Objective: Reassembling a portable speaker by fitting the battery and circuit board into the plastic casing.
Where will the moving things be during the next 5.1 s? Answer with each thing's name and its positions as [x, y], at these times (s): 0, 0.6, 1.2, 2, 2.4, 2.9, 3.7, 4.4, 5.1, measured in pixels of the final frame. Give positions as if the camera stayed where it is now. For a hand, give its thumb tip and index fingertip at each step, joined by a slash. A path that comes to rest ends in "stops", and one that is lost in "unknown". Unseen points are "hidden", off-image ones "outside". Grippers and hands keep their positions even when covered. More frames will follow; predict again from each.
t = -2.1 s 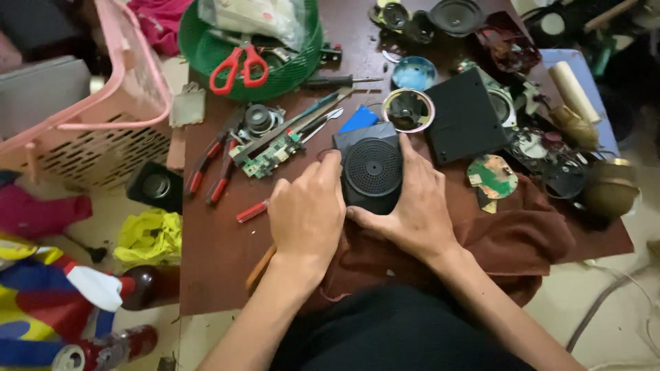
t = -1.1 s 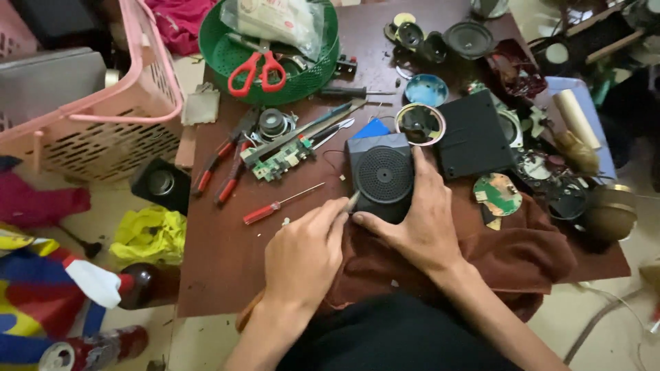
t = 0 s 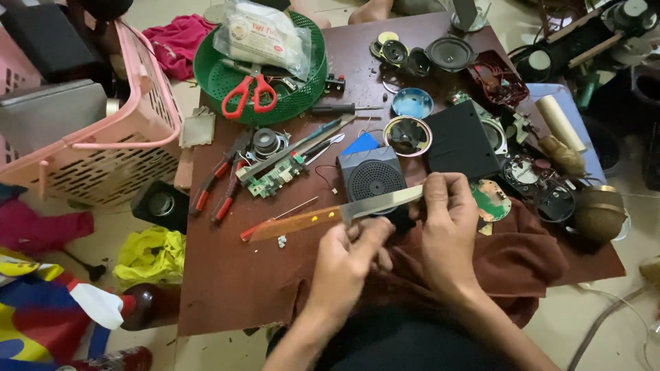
black speaker casing with round grille: [372, 180] [362, 184] [375, 187] [369, 196] stops
wooden-handled knife: [335, 214] [267, 248] [264, 229] [277, 238] [291, 244] [311, 262] [326, 267] [329, 269] [325, 263]
left hand: [387, 222]/[389, 247] [308, 209]/[321, 198] [317, 208]/[326, 212] [324, 206]/[334, 198] [333, 207]/[335, 194] [346, 216]/[348, 209] [346, 213]/[350, 205] [345, 216]/[350, 205] [341, 210]/[346, 203]
right hand: [434, 175]/[427, 191] [334, 219]/[390, 150] [410, 232]/[381, 156] [340, 225]/[367, 169] [345, 215]/[367, 167] [354, 215]/[363, 170] [353, 214]/[363, 170] stops

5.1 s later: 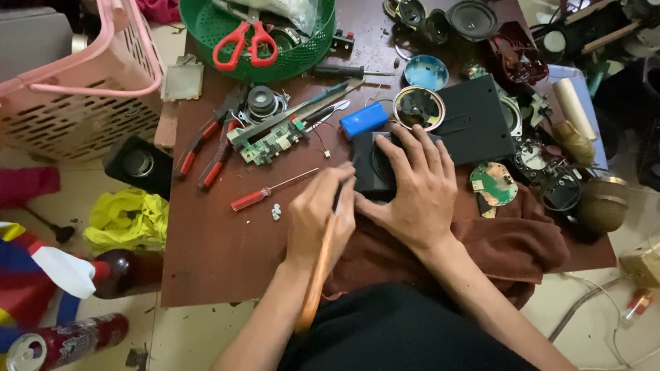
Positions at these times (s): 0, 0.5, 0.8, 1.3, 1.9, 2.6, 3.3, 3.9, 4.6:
wooden-handled knife: [327, 239] [337, 233] [330, 229] [329, 229] [330, 226] [325, 221] [326, 228] [326, 227] [330, 235]

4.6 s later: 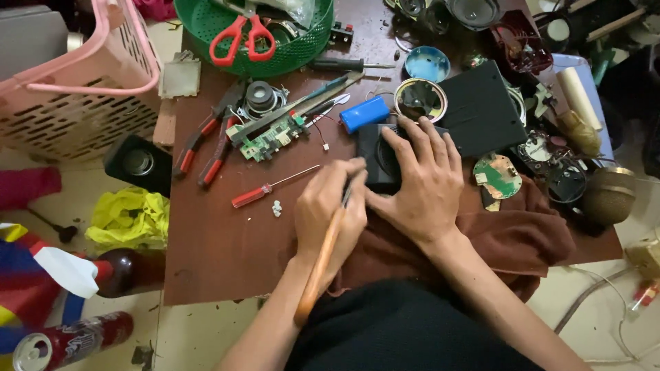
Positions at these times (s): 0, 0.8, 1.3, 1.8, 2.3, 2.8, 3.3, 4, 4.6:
wooden-handled knife: [332, 232] [336, 240] [327, 239] [324, 244] [311, 237] [303, 216] [311, 218] [329, 227] [302, 208]
left hand: [359, 176]/[362, 170] [362, 182]/[366, 177] [350, 183]/[354, 176] [353, 184]/[360, 173] [338, 185]/[344, 178] [348, 173]/[347, 166] [353, 169]/[349, 166] [362, 170]/[358, 168] [345, 160]/[348, 161]
right hand: [362, 175]/[383, 130] [363, 176]/[383, 130] [365, 189]/[384, 126] [365, 183]/[388, 132] stops

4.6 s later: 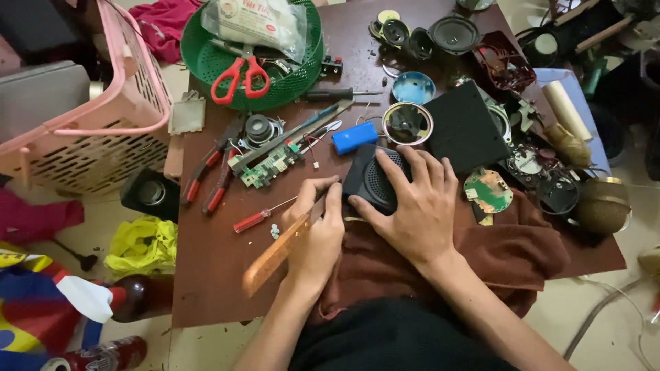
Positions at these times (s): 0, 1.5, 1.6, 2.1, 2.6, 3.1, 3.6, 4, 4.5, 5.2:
wooden-handled knife: [294, 232] [319, 232] [324, 233] [313, 229] [296, 229] [337, 257] [324, 260] [310, 260] [306, 252] [320, 236]
left hand: [333, 185]/[336, 186] [343, 186]/[343, 185] [345, 186]/[344, 184] [343, 178]/[343, 186] [328, 181]/[341, 185] [366, 196]/[367, 189] [351, 204]/[353, 195] [335, 192]/[334, 182] [335, 191]/[332, 182] [348, 161]/[345, 160]
right hand: [356, 200]/[379, 153] [354, 194]/[381, 149] [358, 194]/[386, 154] [358, 194]/[398, 179] [359, 199]/[398, 185] [366, 202]/[393, 162] [359, 199]/[391, 159] [382, 206]/[385, 157] [396, 163]/[406, 149] [372, 201]/[397, 187]

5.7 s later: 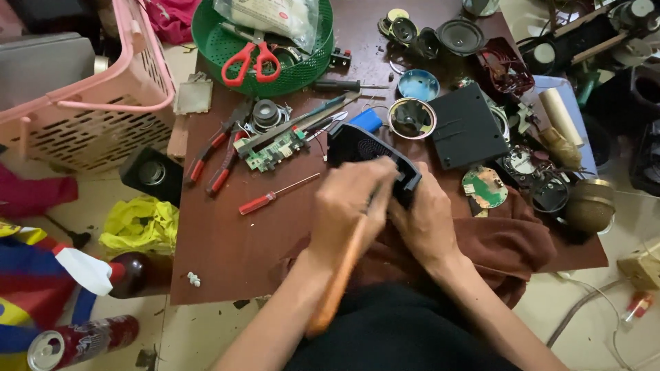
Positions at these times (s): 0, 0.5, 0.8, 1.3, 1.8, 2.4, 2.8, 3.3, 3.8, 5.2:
black speaker casing with round grille: [371, 158] [371, 155] [383, 165] [382, 162] [373, 158] [387, 154] [429, 141] [382, 167] [389, 164] [391, 161]
wooden-handled knife: [356, 237] [347, 227] [323, 216] [334, 217] [355, 236] [277, 189] [243, 201] [250, 189] stops
thin pale pry stick: [373, 204] [373, 204] [373, 204] [373, 204] [373, 204] [373, 204] [373, 204] [373, 204] [373, 204] [385, 207]
left hand: [392, 173]/[399, 174] [396, 169]/[400, 167] [373, 152]/[378, 153] [380, 156]/[384, 156] [403, 175]/[405, 174] [333, 137]/[328, 139] [287, 142]/[292, 149] [326, 163]/[319, 143] [346, 168]/[334, 153] [384, 218]/[366, 215]
right hand: [381, 191]/[402, 179] [379, 190]/[401, 175] [381, 190]/[403, 176] [378, 189]/[400, 177] [385, 189]/[402, 179] [394, 180]/[422, 173] [424, 167]/[456, 166] [392, 184]/[413, 167] [398, 172]/[428, 153] [407, 169]/[423, 164]

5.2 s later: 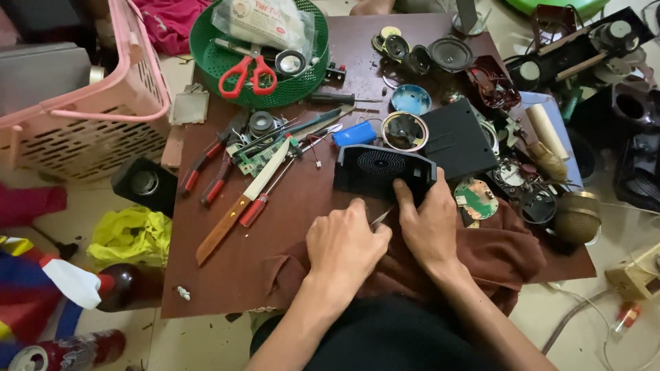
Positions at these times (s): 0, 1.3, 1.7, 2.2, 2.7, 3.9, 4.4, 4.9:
black rectangular plastic cover: [459, 139] [459, 139] [459, 139] [463, 127] [430, 138] stops
thin pale pry stick: [379, 218] hidden [298, 185] stops
left hand: [378, 230]/[360, 226] [347, 176]/[334, 157] [345, 180]/[341, 170] [345, 181]/[341, 172] [349, 181]/[342, 173] [379, 195]/[382, 201] [388, 203]/[389, 210] [368, 199]/[368, 200]
right hand: [400, 181]/[416, 176] [403, 192]/[429, 155] [452, 185]/[478, 172] [439, 186]/[456, 156] [444, 188]/[444, 166] [397, 194]/[398, 195] [399, 203]/[404, 201] [392, 188]/[445, 150]

